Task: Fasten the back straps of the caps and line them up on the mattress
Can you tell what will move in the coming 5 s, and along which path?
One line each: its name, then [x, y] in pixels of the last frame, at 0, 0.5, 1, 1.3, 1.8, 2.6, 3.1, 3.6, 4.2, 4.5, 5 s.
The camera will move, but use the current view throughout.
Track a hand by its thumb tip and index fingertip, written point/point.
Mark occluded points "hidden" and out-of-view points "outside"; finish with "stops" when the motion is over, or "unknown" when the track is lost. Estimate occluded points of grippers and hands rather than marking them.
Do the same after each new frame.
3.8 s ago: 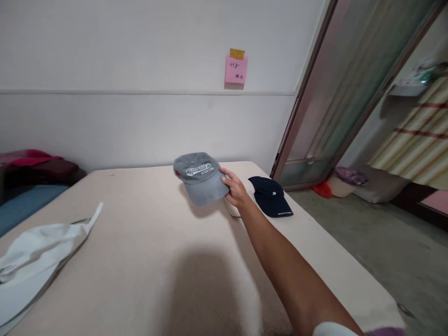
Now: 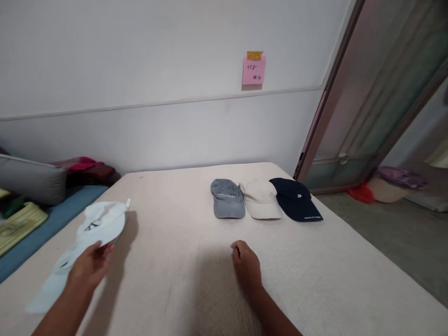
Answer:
white CK cap: [102, 224] [225, 255] [226, 316] [213, 315] outside outside [252, 329] [252, 314] [251, 307] [254, 306] [260, 302]
left hand: [106, 247]/[104, 244] [225, 298]/[222, 288] unknown
right hand: [236, 250]/[233, 250] [245, 232]/[229, 231] [249, 296]/[238, 275] [243, 307]/[230, 288] [246, 259]/[239, 266] [248, 279]/[245, 299] [253, 252]/[247, 266] [245, 246]/[240, 251] [242, 245]/[240, 254] [250, 243]/[250, 255] [245, 259]/[249, 272]

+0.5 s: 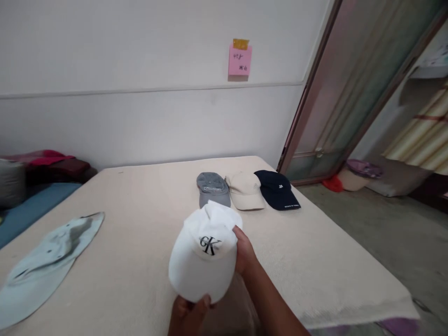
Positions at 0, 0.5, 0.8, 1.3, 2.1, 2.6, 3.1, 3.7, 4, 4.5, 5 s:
white CK cap: [206, 248] [201, 307] [189, 307] outside outside [227, 321] [227, 313] [227, 308] [228, 310] [231, 309] [233, 312]
right hand: [229, 224]/[213, 224] [231, 286]/[220, 267] [224, 299]/[211, 281] [228, 251]/[221, 258] [229, 271]/[225, 291] [235, 243]/[229, 257] [227, 238]/[223, 243] [224, 237]/[223, 246] [233, 234]/[232, 246] [227, 251]/[230, 263] [231, 256]/[236, 268]

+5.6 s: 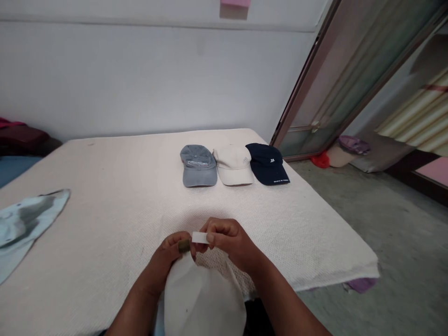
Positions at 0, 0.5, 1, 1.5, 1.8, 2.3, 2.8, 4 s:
left hand: [191, 241]/[190, 253] [192, 242]/[190, 253] [199, 249]/[196, 256] [191, 242]/[191, 235] [192, 241]/[190, 236] [199, 246]/[188, 247] [182, 229]/[194, 244] [196, 242]/[199, 244]
right hand: [207, 237]/[210, 248] [205, 241]/[208, 253] [202, 248]/[208, 260] [206, 236]/[205, 238] [211, 242]/[215, 241] [205, 238]/[210, 239] [203, 240]/[208, 241] [206, 255]/[202, 247]

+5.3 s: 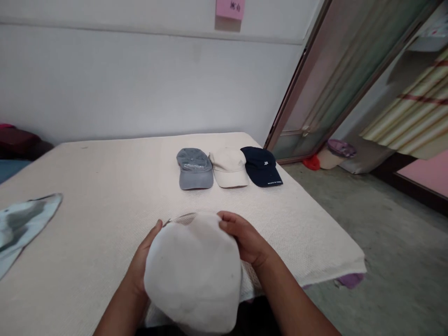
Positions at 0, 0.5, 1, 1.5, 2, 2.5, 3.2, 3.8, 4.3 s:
white CK cap: [194, 273] [185, 266] [181, 246] [341, 224] [341, 227] [343, 219] stops
navy cap: [262, 166] [262, 166] [262, 166] [262, 166] [262, 166] [262, 166] [261, 160] [260, 155] [260, 155]
right hand: [220, 224]/[217, 224] [218, 214]/[213, 221] [242, 246]/[228, 233] [334, 220]/[326, 210] [343, 223]/[334, 217] [356, 221]/[349, 216] unknown

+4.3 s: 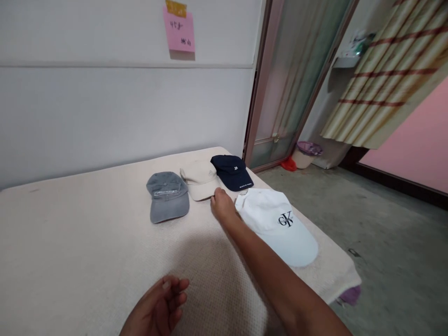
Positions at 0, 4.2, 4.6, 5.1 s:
left hand: [173, 280]/[176, 279] outside outside outside
right hand: [212, 199]/[213, 196] [207, 260]/[208, 254] [96, 316]/[82, 308] outside/[122, 320]

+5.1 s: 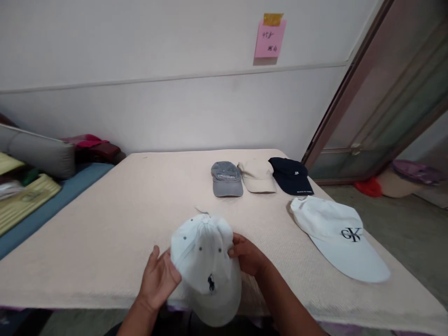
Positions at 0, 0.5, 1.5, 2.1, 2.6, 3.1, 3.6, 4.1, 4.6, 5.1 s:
pale blue polo cap: [206, 266] [198, 268] [220, 279] [235, 277] [231, 271] [228, 270] [226, 275] [229, 281] stops
left hand: [165, 245]/[181, 241] [173, 260]/[182, 258] [199, 248]/[204, 233] [221, 236]/[222, 235] [219, 226]/[218, 228] [214, 222]/[215, 222] [220, 230]/[220, 232] [224, 238]/[224, 242] stops
right hand: [230, 255]/[217, 238] [231, 272]/[217, 264] [257, 237]/[246, 236] [263, 216]/[252, 225] [257, 216]/[251, 215] [247, 214]/[241, 217] [245, 213]/[238, 215] [238, 226]/[237, 234] [236, 232]/[239, 239] [236, 237]/[238, 245]

